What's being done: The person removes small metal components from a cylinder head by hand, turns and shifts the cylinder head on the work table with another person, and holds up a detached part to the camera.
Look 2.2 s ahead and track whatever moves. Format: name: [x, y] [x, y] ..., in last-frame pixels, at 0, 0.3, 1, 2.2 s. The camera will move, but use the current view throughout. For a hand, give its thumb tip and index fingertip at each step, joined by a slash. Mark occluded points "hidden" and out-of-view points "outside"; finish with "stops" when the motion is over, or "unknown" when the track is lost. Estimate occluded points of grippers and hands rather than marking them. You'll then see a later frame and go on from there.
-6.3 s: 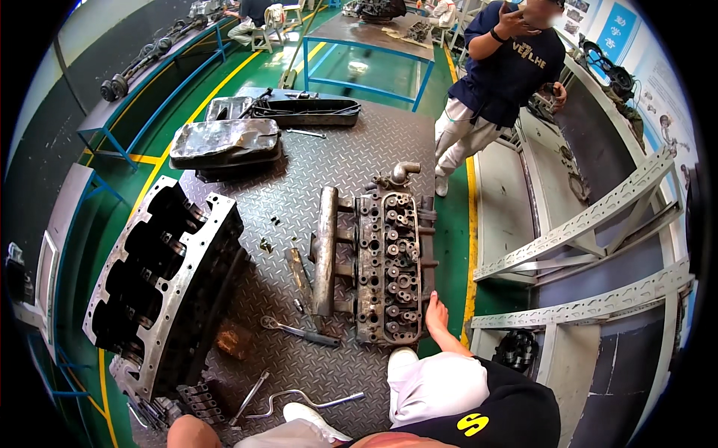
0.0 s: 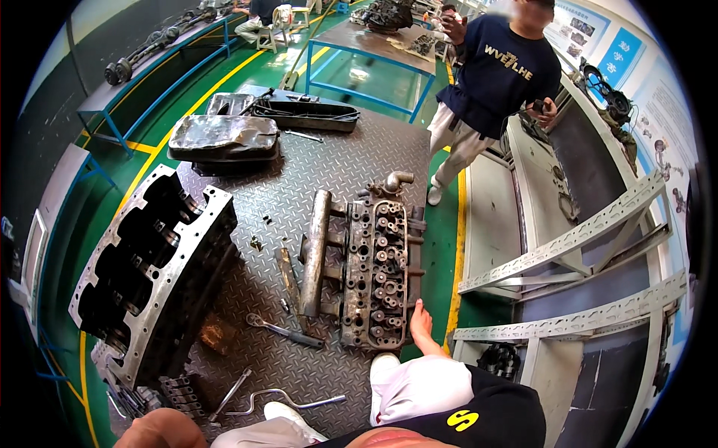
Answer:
small dark metal engine part: hidden hidden [153, 255] [255, 221]
right hand: [420, 300]/[419, 309] [423, 300]/[421, 312] [428, 297]/[425, 305] [433, 290]/[435, 302]

